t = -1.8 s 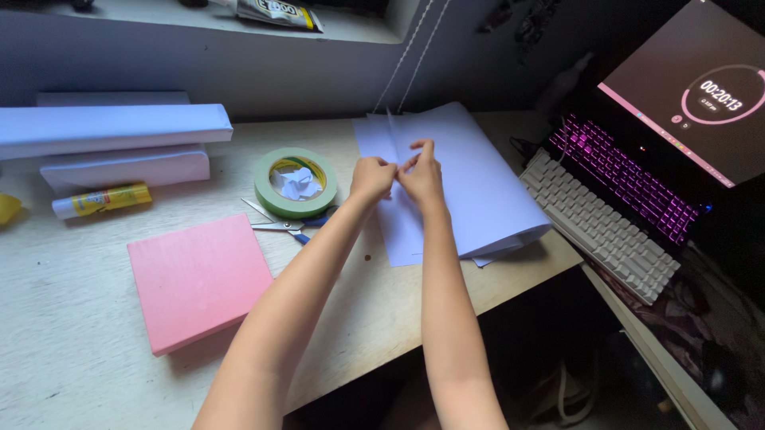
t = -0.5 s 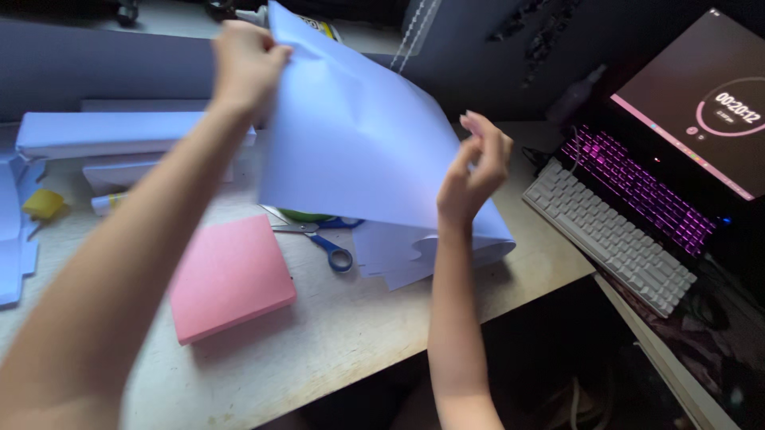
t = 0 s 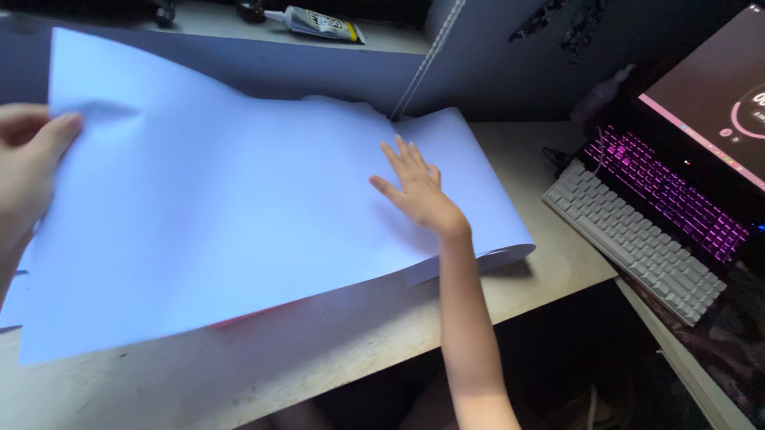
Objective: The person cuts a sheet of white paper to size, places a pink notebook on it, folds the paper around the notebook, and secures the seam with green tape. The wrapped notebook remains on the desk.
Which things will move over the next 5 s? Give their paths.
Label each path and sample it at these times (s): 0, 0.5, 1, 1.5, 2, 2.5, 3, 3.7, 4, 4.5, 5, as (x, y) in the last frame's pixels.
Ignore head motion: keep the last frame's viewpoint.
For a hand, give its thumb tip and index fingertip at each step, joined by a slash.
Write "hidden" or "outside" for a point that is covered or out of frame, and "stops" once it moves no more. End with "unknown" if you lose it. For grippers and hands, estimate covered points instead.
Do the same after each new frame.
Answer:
large white paper sheet: (233, 203) (226, 229) (223, 238) (203, 251) (213, 256) (198, 250) (197, 249) (200, 251) stops
curled white paper sheets: (472, 185) (472, 185) (472, 185) (472, 185) (407, 180) (430, 188) (468, 179) (494, 186) (492, 179) (481, 184) (496, 180)
left hand: (75, 117)/(70, 115) (86, 205)/(31, 141) (114, 216)/(108, 184) (130, 206)/(123, 185) (168, 244)/(117, 180) (148, 236)/(122, 187) (146, 232)/(123, 186) (150, 235)/(129, 190) (152, 235)/(132, 191) (154, 236)/(137, 193) (155, 237)/(140, 196)
right hand: (372, 183)/(386, 146) (396, 193)/(414, 155) (392, 160)/(372, 131) (282, 234)/(258, 182) (301, 195)/(298, 156) (365, 200)/(358, 158) (448, 185)/(455, 149) (463, 186)/(469, 164) (452, 173)/(465, 146) (398, 199)/(418, 159) (447, 174)/(466, 152)

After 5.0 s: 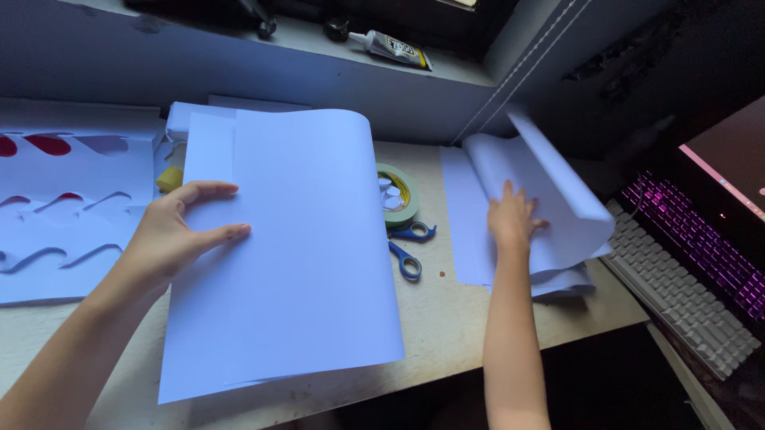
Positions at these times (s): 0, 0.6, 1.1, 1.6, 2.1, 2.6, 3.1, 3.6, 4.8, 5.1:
large white paper sheet: (283, 251) (285, 252) (282, 247) (281, 247) (281, 250) (278, 249) (285, 248) (282, 239) (296, 264) (298, 276)
curled white paper sheets: (535, 209) (540, 206) (504, 204) (493, 207) (493, 207) (493, 207) (535, 208) (541, 212) (525, 203) (525, 203)
blue-handled scissors: (400, 246) (400, 246) (400, 246) (402, 243) (468, 209) (474, 209) (512, 202) (546, 215) (520, 218) (520, 218)
left hand: (248, 233)/(234, 194) (251, 233)/(235, 192) (245, 230)/(230, 188) (244, 231)/(229, 190) (245, 232)/(228, 191) (244, 233)/(229, 191) (249, 234)/(234, 193) (251, 235)/(233, 195) (241, 229)/(208, 169) (252, 230)/(226, 175)
right hand: (491, 200)/(509, 180) (512, 199)/(544, 196) (450, 206)/(448, 189) (441, 239)/(436, 226) (503, 193)/(503, 178) (470, 215)/(471, 201) (507, 210)/(513, 193) (534, 224)/(545, 215) (364, 211)/(364, 168) (355, 220)/(350, 185)

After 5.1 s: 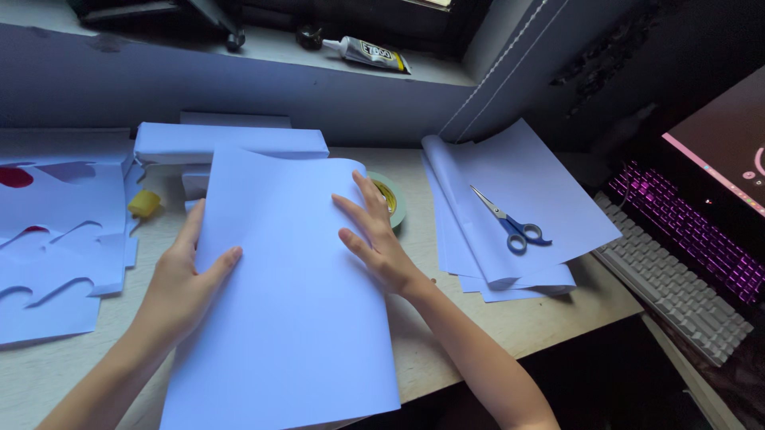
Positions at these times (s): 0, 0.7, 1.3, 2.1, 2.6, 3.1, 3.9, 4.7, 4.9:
large white paper sheet: (287, 296) (281, 303) (285, 302) (287, 296) (243, 186) (235, 174) (294, 268) (280, 284) (284, 266)
left hand: (237, 253)/(206, 199) (237, 254)/(220, 190) (245, 254)/(232, 186) (244, 263)/(235, 193) (164, 204)/(121, 145) (155, 202)/(99, 145) (257, 211)/(256, 171) (280, 176)/(278, 163) (247, 163)/(248, 150)
right hand: (342, 235)/(334, 199) (354, 187)/(352, 155) (288, 155)/(273, 124) (314, 135)/(307, 114) (340, 122)/(391, 82) (314, 172)/(324, 128) (330, 206)/(324, 197) (335, 201)/(331, 197) (348, 198)/(344, 193)

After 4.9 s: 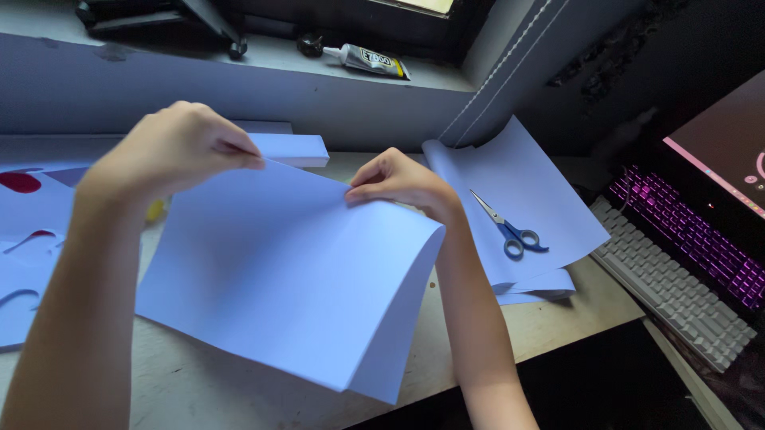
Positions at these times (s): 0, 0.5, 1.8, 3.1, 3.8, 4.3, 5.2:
large white paper sheet: (287, 269) (256, 256) (327, 280) (241, 242) (215, 278) (199, 274) (231, 290)
green tape roll: (371, 217) (371, 217) (371, 217) (371, 217) (378, 203) (398, 208) (395, 209)
left hand: (252, 168)/(253, 156) (203, 148)/(203, 142) (288, 183)/(285, 180) (144, 106)/(127, 99) (141, 224)/(135, 214) (129, 219)/(122, 212) (142, 218)/(132, 206)
right hand: (350, 203)/(346, 197) (390, 193)/(382, 182) (293, 190)/(289, 183) (393, 193)/(395, 198) (390, 239)/(380, 222) (407, 244)/(406, 226) (354, 100)/(360, 33)

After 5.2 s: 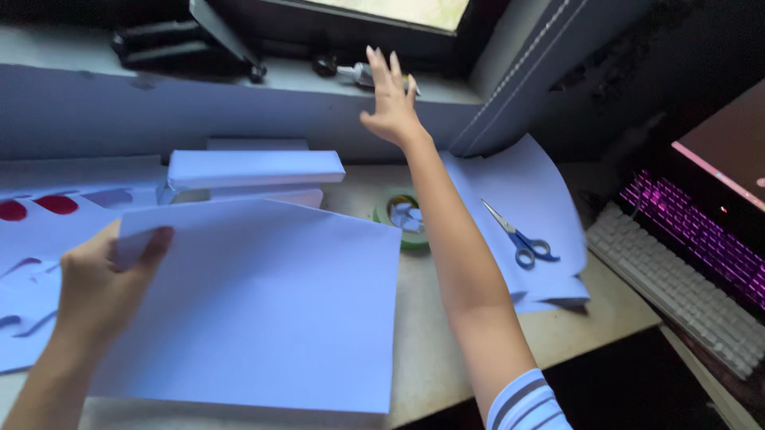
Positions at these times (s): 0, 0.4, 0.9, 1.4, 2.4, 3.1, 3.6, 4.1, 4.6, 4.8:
large white paper sheet: (251, 305) (259, 302) (261, 313) (260, 311) (187, 305) (181, 302) (192, 304) (205, 306) (190, 318) (192, 320)
blue-handled scissors: (518, 236) (518, 236) (518, 236) (537, 260) (416, 223) (444, 244) (420, 258) (331, 271) (340, 252) (338, 252)
silver glue tube: (368, 76) (404, 120) (507, 204) (505, 220) stops
left hand: (169, 236)/(158, 226) (178, 231)/(161, 227) (189, 244)/(174, 233) (180, 237)/(171, 224) (47, 230)/(51, 238) (50, 229)/(47, 232) (72, 234)/(61, 234) (108, 244)/(98, 231) (90, 259)/(78, 236) (93, 254)/(78, 241)
right hand: (365, 117)/(370, 54) (426, 144)/(416, 115) (510, 214)/(519, 206) (512, 256)/(529, 245) (424, 255)/(398, 232) (480, 267)/(434, 292) (470, 261)/(426, 292) (448, 236)/(406, 279) (442, 228)/(405, 263) (442, 228)/(407, 266)

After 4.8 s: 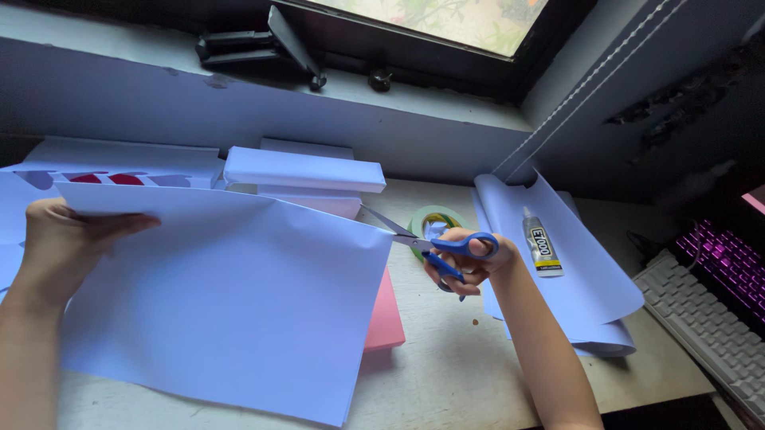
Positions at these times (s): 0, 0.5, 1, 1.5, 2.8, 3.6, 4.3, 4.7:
large white paper sheet: (227, 299) (227, 289) (227, 290) (229, 297) (236, 310) (235, 310) (247, 316) (258, 305)
blue-handled scissors: (429, 246) (435, 239) (435, 244) (431, 248) (420, 263) (417, 260) (416, 263) (424, 254)
left hand: (151, 224)/(140, 211) (140, 219)/(128, 197) (142, 218)/(128, 192) (150, 225)/(139, 202) (169, 234)/(154, 213) (168, 227)/(156, 211) (186, 241)/(178, 224) (190, 232)/(180, 217)
right hand: (481, 243)/(439, 276) (490, 239)/(447, 268) (483, 249)/(446, 270) (480, 257)/(440, 275) (470, 282)/(426, 288) (462, 280)/(425, 282) (462, 287)/(447, 282) (468, 275)/(405, 249)

